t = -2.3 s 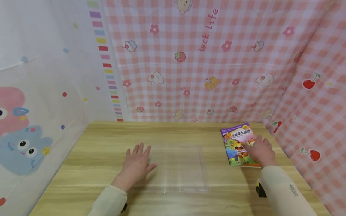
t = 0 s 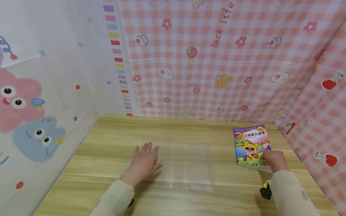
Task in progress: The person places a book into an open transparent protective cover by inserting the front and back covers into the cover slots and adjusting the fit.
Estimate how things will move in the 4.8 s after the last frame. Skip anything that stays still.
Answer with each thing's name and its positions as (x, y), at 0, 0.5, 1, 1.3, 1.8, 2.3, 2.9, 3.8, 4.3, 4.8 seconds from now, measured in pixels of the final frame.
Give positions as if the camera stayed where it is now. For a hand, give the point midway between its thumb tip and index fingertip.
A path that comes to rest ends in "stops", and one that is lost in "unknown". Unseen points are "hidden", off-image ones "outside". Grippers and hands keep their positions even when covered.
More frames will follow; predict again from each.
colorful children's storybook: (252, 146) (253, 149) (247, 148) (239, 141) (207, 146) (196, 158) stops
left hand: (160, 153) (160, 153) (160, 160) (161, 166) (164, 165) (165, 165) (165, 161) stops
right hand: (260, 154) (260, 156) (256, 152) (247, 141) (216, 147) (207, 160) (204, 154) (175, 146) (173, 151) (174, 149)

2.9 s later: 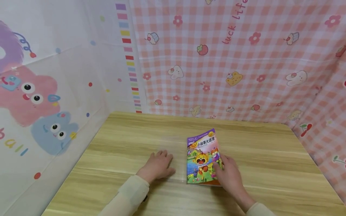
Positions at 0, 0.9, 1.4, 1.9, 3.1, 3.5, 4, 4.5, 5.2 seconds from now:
left hand: (173, 160) (176, 157) (175, 156) (174, 157) (169, 156) (169, 155) stops
right hand: (213, 154) (184, 145) (182, 149) (182, 148) (180, 157) (179, 160) (176, 159) (174, 158) (177, 155)

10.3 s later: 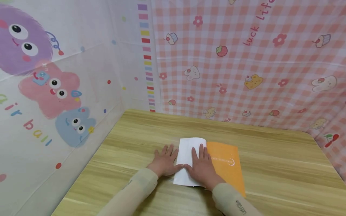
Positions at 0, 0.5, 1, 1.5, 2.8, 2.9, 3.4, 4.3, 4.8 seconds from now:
colorful children's storybook: (209, 164) (205, 163) (204, 163) (202, 162) (197, 161) (196, 161) (195, 162) stops
left hand: (179, 155) (177, 154) (177, 155) (178, 155) (175, 153) (175, 154) (175, 154) (177, 157) (190, 161)

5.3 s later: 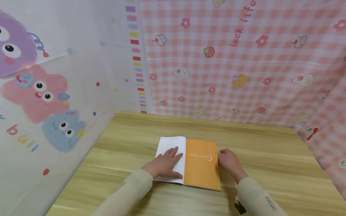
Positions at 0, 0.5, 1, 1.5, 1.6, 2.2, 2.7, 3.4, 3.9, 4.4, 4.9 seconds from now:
colorful children's storybook: (186, 161) (186, 161) (186, 161) (187, 160) (187, 160) (176, 158) (173, 159) (166, 159) (166, 157) (167, 157) (171, 157)
transparent plastic book cover: hidden hidden hidden hidden hidden (199, 155) (199, 155) (190, 163) (192, 160) (193, 160) (198, 159)
right hand: (216, 151) (217, 155) (211, 147) (203, 137) (201, 136) (183, 157) (181, 158) (193, 160) (186, 163) (186, 163) (189, 162)

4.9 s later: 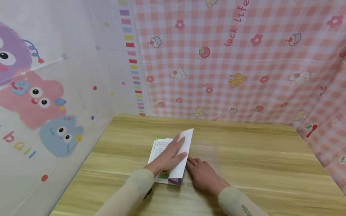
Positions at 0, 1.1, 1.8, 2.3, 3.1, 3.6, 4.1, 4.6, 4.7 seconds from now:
left hand: (183, 142) (187, 152) (189, 154) unknown
right hand: (188, 163) (194, 160) (196, 160) stops

